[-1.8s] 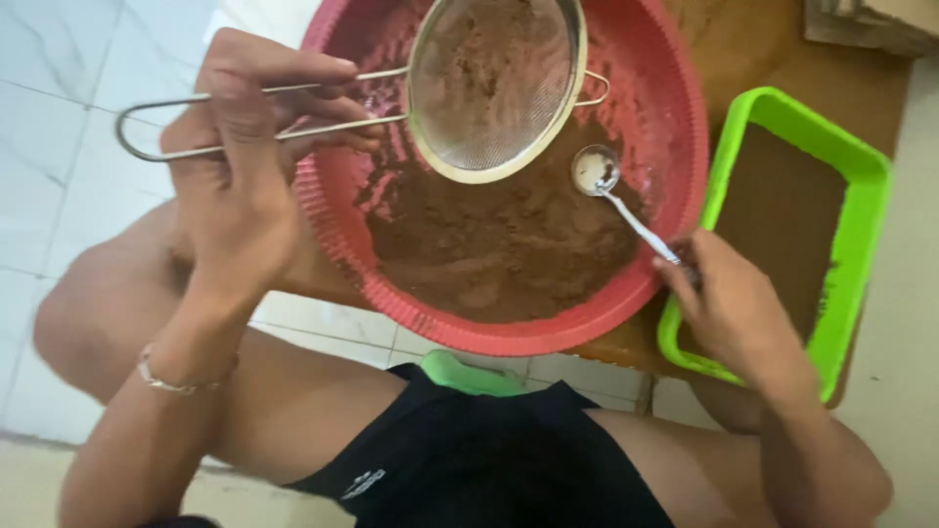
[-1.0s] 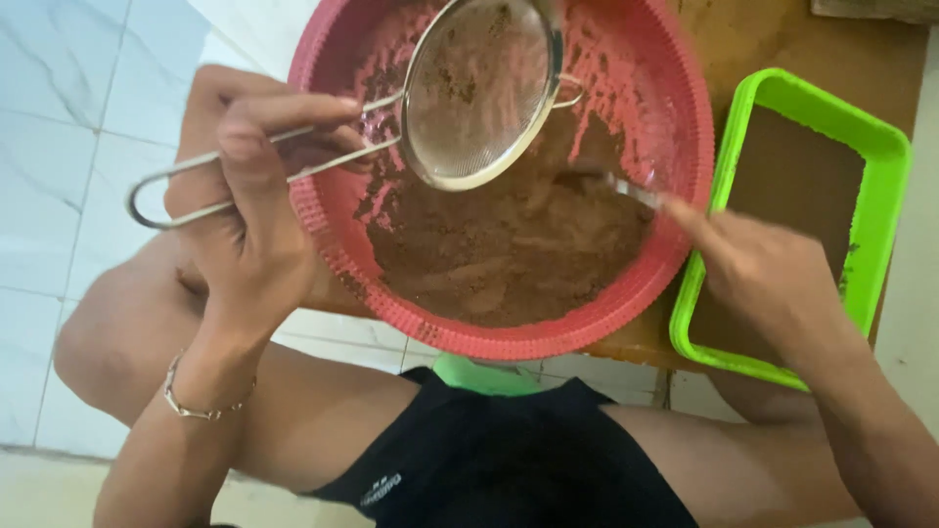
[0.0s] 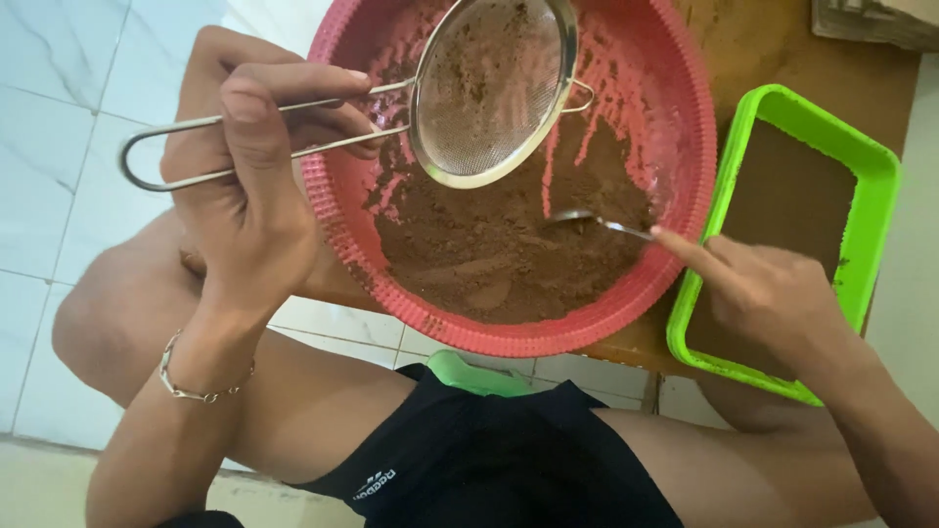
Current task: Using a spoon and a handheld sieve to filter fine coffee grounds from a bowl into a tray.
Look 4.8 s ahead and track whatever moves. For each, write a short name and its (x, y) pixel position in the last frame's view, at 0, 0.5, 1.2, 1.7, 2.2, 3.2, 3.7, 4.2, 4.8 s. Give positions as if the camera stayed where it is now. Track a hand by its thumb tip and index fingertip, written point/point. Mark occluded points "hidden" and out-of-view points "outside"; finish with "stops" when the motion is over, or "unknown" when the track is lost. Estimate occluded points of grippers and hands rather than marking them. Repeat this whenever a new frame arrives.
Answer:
metal spoon: (624, 229) (632, 147) (665, 176) (673, 153) (646, 207) (692, 184) (648, 190) (680, 167) (657, 204)
left hand: (249, 96)/(353, 87) (242, 97)/(348, 86) (234, 98)/(344, 96) (258, 101)/(360, 100) (249, 95)/(350, 89) (264, 103)/(362, 101) (274, 100)/(373, 90) stops
right hand: (719, 271)/(662, 227) (702, 181)/(662, 155) (733, 217)/(695, 178) (754, 203)/(709, 158) (734, 237)/(681, 213) (772, 234)/(728, 192) (721, 223)/(684, 196) (750, 185)/(721, 183) (728, 220)/(696, 212)

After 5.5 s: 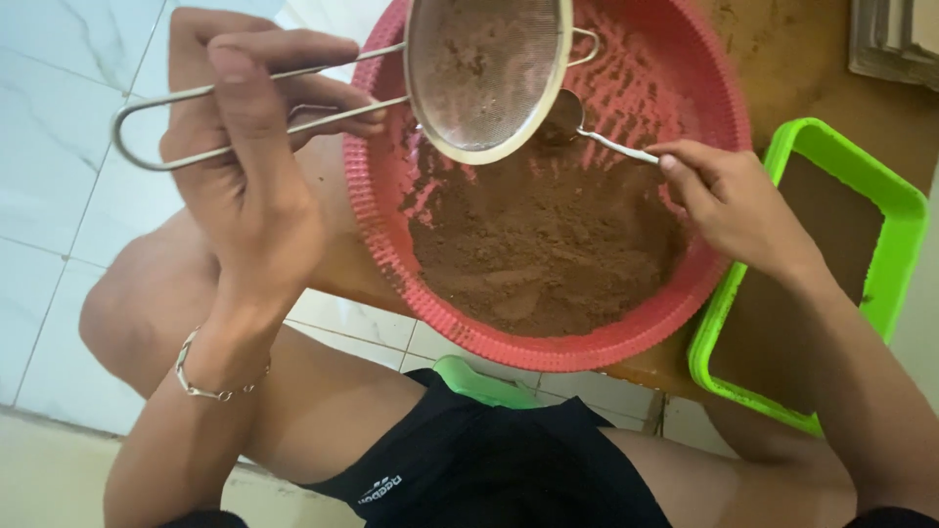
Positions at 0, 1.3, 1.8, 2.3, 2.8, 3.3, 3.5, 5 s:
metal mesh sieve: (477, 57) outside outside outside outside (491, 29) (490, 30) (519, 100)
metal spoon: (616, 145) (589, 190) (611, 66) (574, 184) (611, 68) (592, 209) (622, 213) (675, 84)
left hand: (231, 73)/(323, 56) (85, 59)/outside (115, 42)/(261, 1) (130, 43)/(272, 2) (151, 54)/(294, 11) (181, 65)/(305, 28) (190, 62)/(297, 18) (245, 45)/(376, 52)
right hand: (668, 169)/(644, 160) (659, 181)/(633, 181) (649, 62)/(634, 94) (668, 179)/(621, 174) (638, 65)/(624, 73) (653, 188)/(645, 206) (692, 193)/(677, 217) (771, 136)/(758, 127)

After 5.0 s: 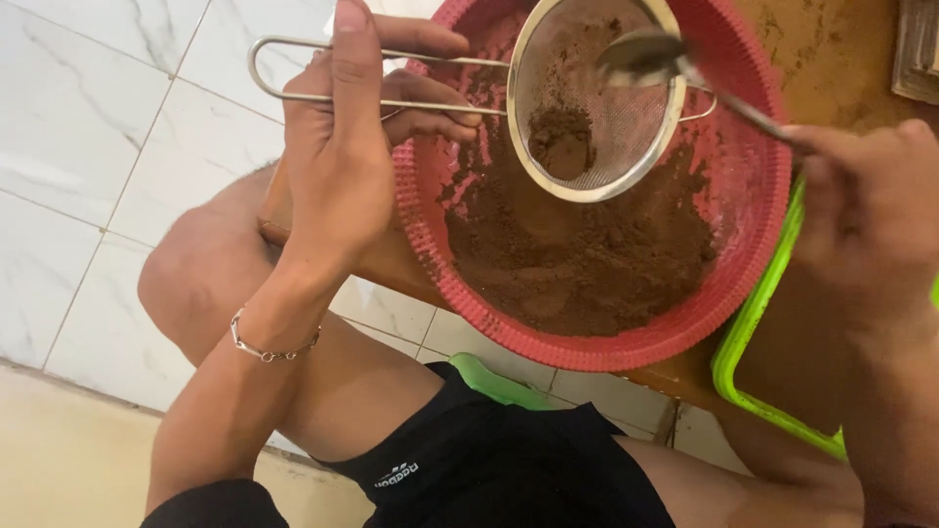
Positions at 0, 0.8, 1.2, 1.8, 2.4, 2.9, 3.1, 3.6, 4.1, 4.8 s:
metal mesh sieve: (584, 91) (567, 26) (562, 26) (576, 23) (570, 21) (592, 44) (598, 49) (600, 34) (573, 56) (600, 116)
metal spoon: (716, 94) (640, 169) (612, 196) hidden hidden (701, 140) (694, 118) (659, 227) (739, 242) (666, 159)
left hand: (350, 26)/(450, 44) outside outside outside outside outside/(380, 6) (282, 2)/(388, 14) (293, 12)/(382, 5) (367, 40)/(425, 41) (427, 74)/(474, 83)
right hand: (810, 146)/(798, 138) (664, 91)/(651, 64) (707, 192)/(676, 187) (694, 148)/(668, 133) (689, 94)/(686, 96) (755, 159)/(734, 147) (737, 147)/(714, 135) (730, 255)/(704, 236) (850, 259)/(809, 262) (730, 208)/(718, 189)

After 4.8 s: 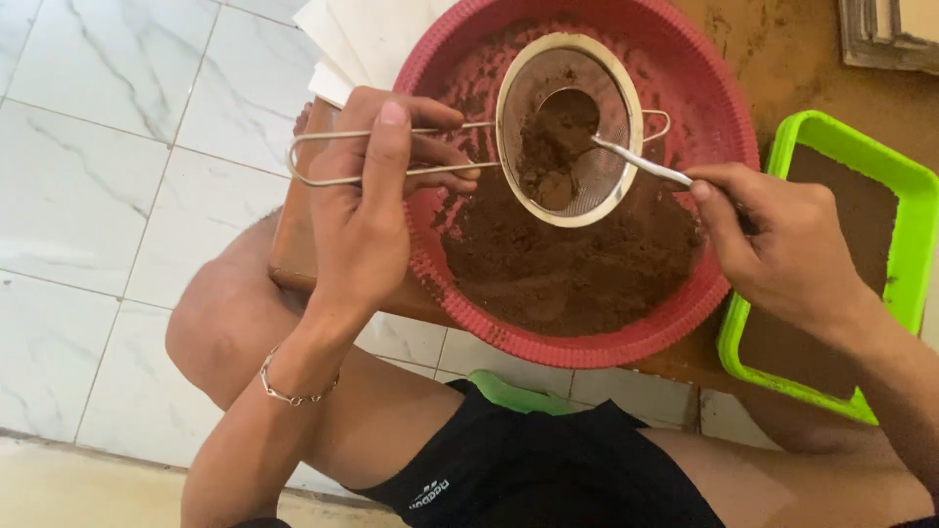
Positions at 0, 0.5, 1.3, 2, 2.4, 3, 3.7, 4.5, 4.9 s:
metal mesh sieve: (559, 131) (558, 130) (571, 138) (558, 110) (577, 117) (576, 151) (575, 195) (594, 180) (580, 130)
metal spoon: (632, 158) (637, 156) (647, 163) (733, 198) (683, 238) stops
left hand: (396, 112)/(442, 113) (395, 112)/(444, 114) (396, 111)/(446, 120) (377, 88)/(430, 96) (366, 90)/(424, 98) (391, 106)/(439, 118) (416, 126)/(452, 149) (451, 151)/(485, 159) (442, 137)/(466, 118)
right hand: (701, 196)/(688, 179) (702, 193)/(685, 173) (697, 204)/(692, 183) (840, 234)/(810, 218) (738, 252)/(728, 239) (796, 397)/(787, 340) (934, 373)/(924, 405) (881, 342)/(880, 350) (868, 343)/(867, 349)

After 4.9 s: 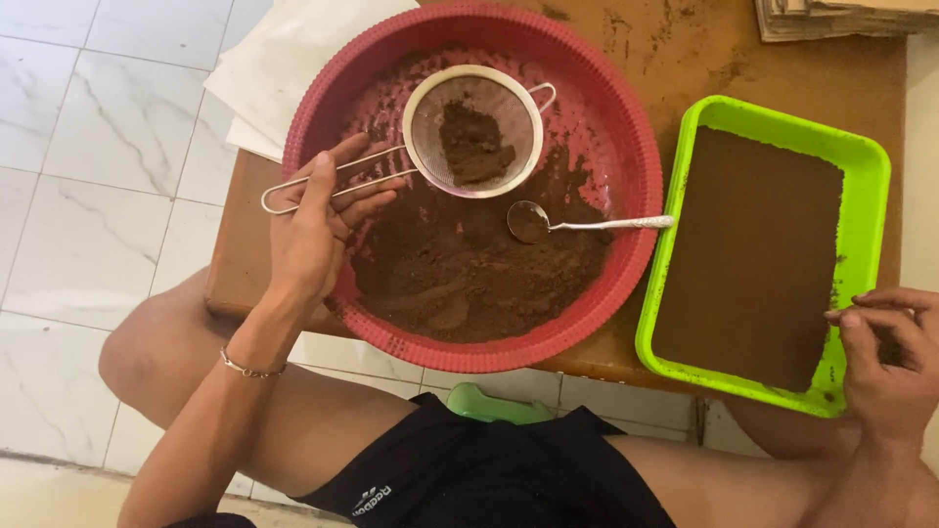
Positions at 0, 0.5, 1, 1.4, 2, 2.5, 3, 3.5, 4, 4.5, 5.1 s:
metal mesh sieve: (464, 133) (486, 143) (491, 140) (583, 155) (726, 221) (753, 247) (746, 270) (746, 250) (743, 254) (726, 217) (707, 174)
left hand: (324, 155)/(361, 137) (317, 152)/(373, 150) (315, 145)/(370, 141) (440, 143)/(480, 145) (588, 176)/(614, 187) (615, 183)/(640, 198) (632, 180)/(648, 207) (623, 173)/(644, 192) (631, 153)/(649, 180) (625, 110)/(642, 137) (596, 73)/(620, 100)
right hand: (845, 316)/(844, 323) (839, 318)/(842, 325) (831, 322)/(833, 324) (822, 327)/(828, 307) (823, 335)/(832, 305) (818, 336)/(823, 310) (810, 335)/(817, 307) (810, 334)/(816, 306) (808, 333)/(812, 307) (808, 336)/(813, 310) (814, 340)/(822, 315)

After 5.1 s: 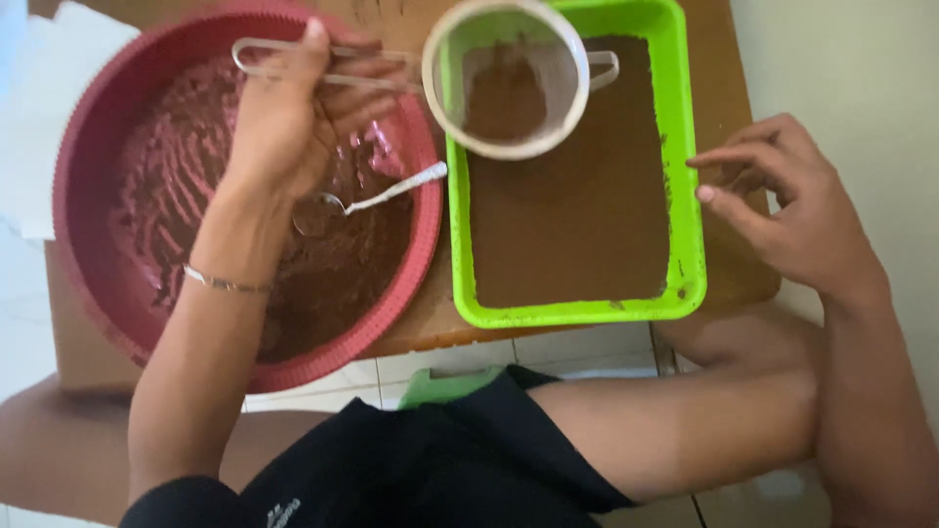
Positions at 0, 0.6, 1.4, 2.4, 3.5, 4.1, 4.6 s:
metal mesh sieve: (497, 78) (505, 61) (524, 77) (601, 65) (614, 199) (606, 194) (513, 241)
left hand: (308, 29)/(362, 43) (321, 1)/(371, 22) outside/(402, 23) outside (480, 53)/(516, 104) (458, 68)/(498, 115) (360, 112)/(403, 159)
right hand: (704, 201)/(701, 171) (706, 206)/(700, 177) (692, 217)/(686, 186) (700, 209)/(696, 178) (732, 159)/(723, 144) (732, 158)/(727, 142) (725, 171)/(723, 155)

